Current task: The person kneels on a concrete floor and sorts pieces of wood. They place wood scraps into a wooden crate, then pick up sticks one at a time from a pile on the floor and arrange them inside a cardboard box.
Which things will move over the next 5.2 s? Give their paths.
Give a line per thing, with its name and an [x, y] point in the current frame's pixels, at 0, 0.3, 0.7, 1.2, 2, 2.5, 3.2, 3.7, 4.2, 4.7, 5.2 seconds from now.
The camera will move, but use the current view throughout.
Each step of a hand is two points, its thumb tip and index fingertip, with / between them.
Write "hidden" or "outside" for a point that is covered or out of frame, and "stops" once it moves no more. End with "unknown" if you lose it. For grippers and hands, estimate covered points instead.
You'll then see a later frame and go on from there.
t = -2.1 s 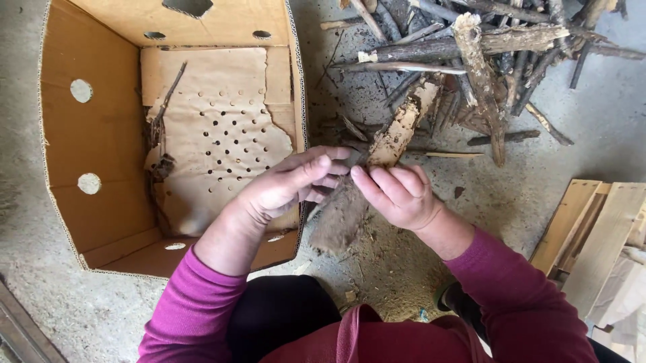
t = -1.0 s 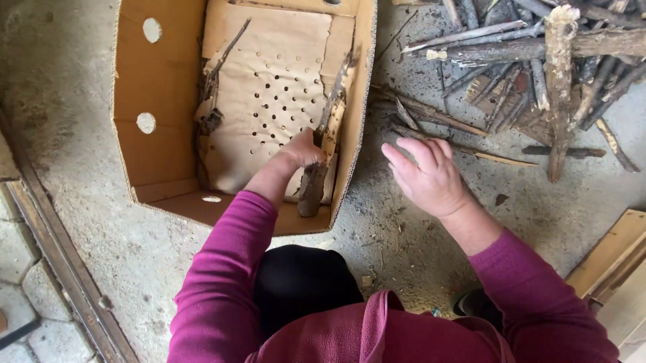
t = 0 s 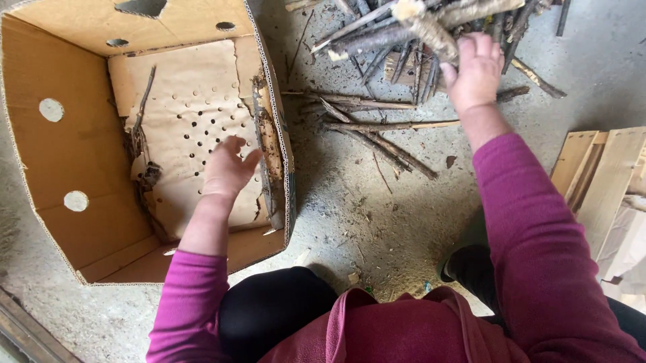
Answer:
long thick branch with a side stub: [424, 27] [383, 87] [362, 111] [195, 123] [230, 125] [249, 128] [244, 125] stops
short thick rough-barked log: [434, 35] [445, 99] [316, 160] [316, 160] [316, 160] [364, 115] [338, 129] [179, 157] [232, 150] [235, 149] [219, 144]
left hand: [259, 152]/[242, 141] [291, 142]/[284, 123] [305, 162]/[289, 125] [211, 182]/[201, 162] [262, 182]/[227, 159] [262, 184]/[245, 167] [292, 180]/[286, 153] [212, 184]/[193, 152] [247, 186]/[230, 174] [244, 189]/[227, 176] [337, 187]/[321, 166]
right hand: [447, 68]/[465, 43] [385, 91]/[377, 72] [326, 139]/[307, 128] [352, 129]/[351, 107] [343, 155]/[335, 135] [396, 132]/[404, 112] [349, 145]/[351, 111] [313, 162]/[305, 139] [316, 185]/[313, 173] [313, 185]/[311, 175] [374, 190]/[374, 182]

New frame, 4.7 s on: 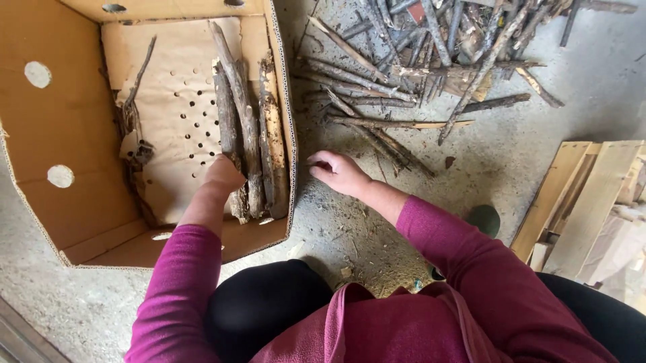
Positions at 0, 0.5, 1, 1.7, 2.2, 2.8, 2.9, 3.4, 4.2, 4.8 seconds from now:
short thick rough-barked log: [229, 136] [212, 131] stops
pair of slim mottled sticks: [490, 66] [490, 66] [485, 59] [483, 80] [487, 82] [286, 56] [263, 63] [154, 115] [171, 122] [177, 138]
long slender tan stick: [399, 123] [399, 123] [399, 123] [399, 123] [399, 123] [399, 123] [399, 123] [399, 123] [399, 123] [343, 109]
left hand: [238, 177]/[221, 163] [338, 168]/[323, 146] [406, 199]/[392, 166] [375, 188]/[363, 161] [371, 148]/[363, 127] [302, 134]/[276, 85] [277, 135]/[244, 91] [175, 160]/[158, 139] [193, 156]/[176, 145] [241, 120]/[234, 103]
right hand: [311, 171]/[308, 162] [371, 178]/[371, 171] [460, 84]/[471, 83] [450, 79]/[457, 88] [447, 90]/[451, 92] [297, 119]/[285, 88] [276, 123]/[268, 90] [279, 109]/[273, 94] [299, 166]/[298, 157] [357, 149]/[363, 122]

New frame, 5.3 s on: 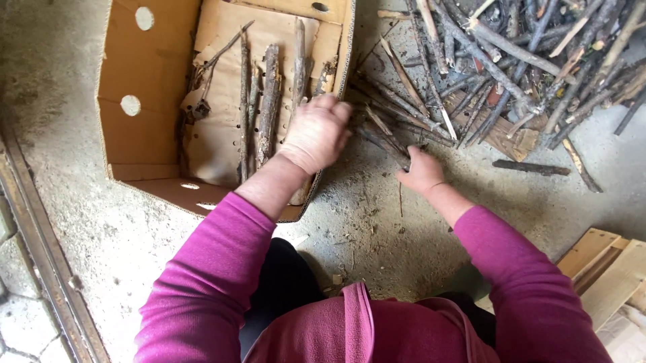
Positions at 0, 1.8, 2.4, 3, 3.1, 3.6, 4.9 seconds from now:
slim dark brown stick: [386, 139] [359, 65] [199, 82] [233, 112] stops
long slender tan stick: [389, 129] [370, 72] [371, 58] [344, 85] [334, 88] [329, 102] [223, 65]
left hand: [342, 134]/[345, 110] [366, 111]/[347, 100] [210, 127]/[206, 130] [230, 131]/[222, 126] [236, 108]/[228, 101] [332, 163]/[314, 137] [251, 110]/[236, 92]
right hand: [399, 172]/[410, 155] [388, 72]/[385, 76] [356, 87]/[360, 80] [332, 128]/[334, 116] [326, 134]/[328, 124] [320, 131]/[325, 120] [411, 143]/[413, 139]

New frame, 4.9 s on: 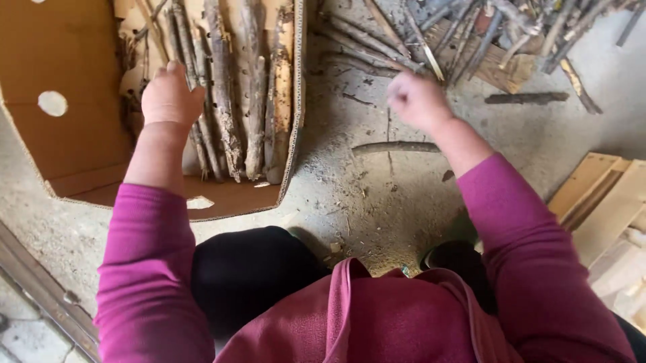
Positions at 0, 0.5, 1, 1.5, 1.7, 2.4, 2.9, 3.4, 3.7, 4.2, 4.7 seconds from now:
long slender tan stick: [156, 40] [168, 75] stops
curved dark grey stick: [396, 147] [386, 124] [347, 63] [126, 92] [151, 105] [167, 111] stops
straight grey stick: hidden hidden hidden [358, 45] [358, 45] [358, 45] [364, 45] [348, 42] [314, 81] [243, 98] [230, 107]
thin knobbly brown stick: hidden hidden hidden hidden hidden [369, 61] [378, 41] [367, 50] [334, 58] [331, 60] [267, 79]
left hand: [201, 93]/[178, 74] [305, 104]/[294, 82] [323, 119]/[318, 95] [150, 138]/[137, 128] [168, 148]/[158, 142] [324, 146]/[309, 126] [332, 160]/[326, 137] [360, 110]/[357, 78] [314, 97]/[313, 76] [244, 132]/[240, 121] [283, 121]/[288, 106]
right hand: [388, 104]/[390, 98] [397, 140]/[400, 137] [348, 88]/[350, 71] [325, 121]/[323, 116] [326, 120]/[324, 116] [413, 83]/[426, 73] [392, 106]/[398, 102] [365, 121]/[356, 114] [344, 127]/[336, 125] [321, 139]/[318, 135] [295, 170]/[292, 155]

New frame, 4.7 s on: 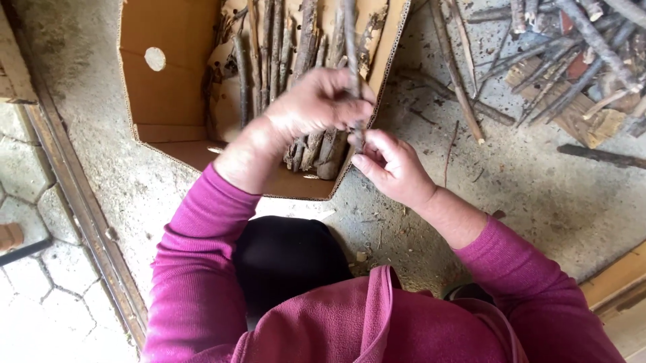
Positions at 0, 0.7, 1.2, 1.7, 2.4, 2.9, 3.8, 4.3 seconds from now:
thin knobbly brown stick: [352, 66] [267, 45] hidden hidden hidden hidden hidden hidden
smooth grey-brown stick: [456, 73] [450, 53] [443, 70] [483, 79] [318, 44] [228, 77] hidden hidden
pale barkless stick: hidden hidden [445, 87] [497, 59] [435, 60] [407, 59] [243, 81] [222, 39]
long thin twig: [464, 45] [464, 45] [483, 51] hidden hidden [384, 90] [366, 71] [335, 67]
left hand: [359, 107]/[367, 95] [297, 96]/[280, 87] [331, 98]/[317, 90] [407, 114]/[396, 97] [294, 88]/[304, 73] [224, 109]/[220, 106] [236, 54]/[232, 46] [229, 67]/[221, 69]
right hand: [355, 157]/[356, 143] [450, 107]/[468, 92] [464, 122]/[480, 110] [455, 109]/[451, 107] [407, 118]/[404, 118] [388, 128]/[387, 129] [355, 143]/[363, 129] [348, 149]/[348, 144]

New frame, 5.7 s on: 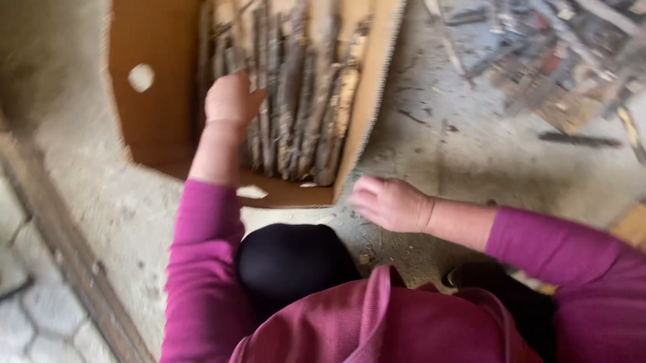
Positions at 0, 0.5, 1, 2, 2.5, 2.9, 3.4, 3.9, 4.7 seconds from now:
pale grey knobby stick: hidden [535, 44] [509, 42] [404, 59] [267, 84] [284, 100] [239, 136] [239, 136] hidden
smooth grey branch with cut end: hidden hidden [496, 23] [496, 23] outside outside [352, 81] [264, 81] hidden
left hand: [263, 93]/[250, 87] [368, 129]/[363, 103] [350, 124]/[335, 65] [394, 113]/[389, 106] [275, 122]/[267, 110] [289, 131]/[281, 123] [343, 108]/[350, 112] [257, 119]/[255, 106] [303, 62]/[288, 44]
right hand: [361, 212]/[357, 200] [533, 167]/[538, 161] [535, 93]/[546, 90] [406, 164]/[397, 149] [516, 11]/outside outside [338, 157]/[317, 143] [433, 77]/[427, 48] outside

